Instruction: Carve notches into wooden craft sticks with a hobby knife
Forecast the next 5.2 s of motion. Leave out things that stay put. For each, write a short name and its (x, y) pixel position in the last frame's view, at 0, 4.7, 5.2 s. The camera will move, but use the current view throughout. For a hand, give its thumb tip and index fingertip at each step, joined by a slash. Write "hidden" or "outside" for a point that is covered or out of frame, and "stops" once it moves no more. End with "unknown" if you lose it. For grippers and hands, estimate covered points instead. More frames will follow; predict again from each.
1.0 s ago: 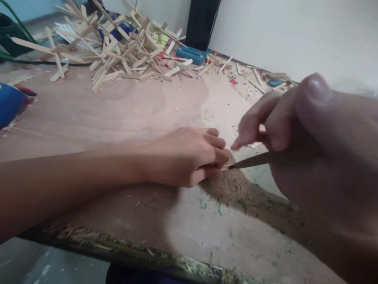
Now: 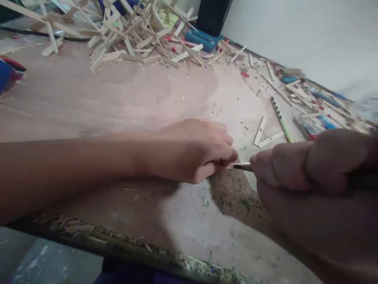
hobby knife with pale olive handle: (249, 167) (281, 163) (275, 164)

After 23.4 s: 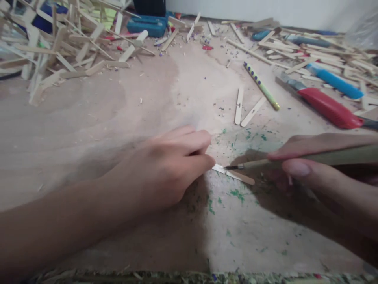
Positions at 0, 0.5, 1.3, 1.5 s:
hobby knife with pale olive handle: (289, 160) (290, 149) (299, 146) (307, 143)
left hand: (202, 156)/(195, 180) (201, 158)/(200, 177) (207, 161)/(196, 181) (208, 163)/(193, 186)
right hand: (270, 159)/(274, 166) (267, 143)/(274, 171) (268, 135)/(274, 172) (281, 139)/(286, 156)

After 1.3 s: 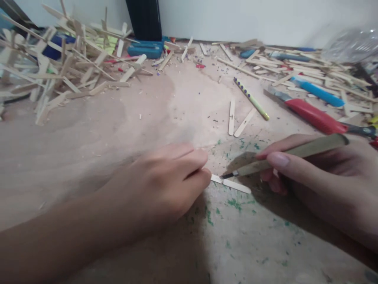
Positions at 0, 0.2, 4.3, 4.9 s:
hobby knife with pale olive handle: (281, 156) (287, 153) (253, 193) (257, 181)
notched wooden craft stick: (223, 182) (220, 178) (218, 193) (218, 191)
left hand: (201, 171)/(193, 191) (202, 174)/(189, 196) (222, 216)/(223, 178) (207, 191)/(203, 193)
right hand: (252, 148)/(264, 180) (264, 150)/(273, 164) (266, 198)/(256, 201) (266, 184)/(259, 180)

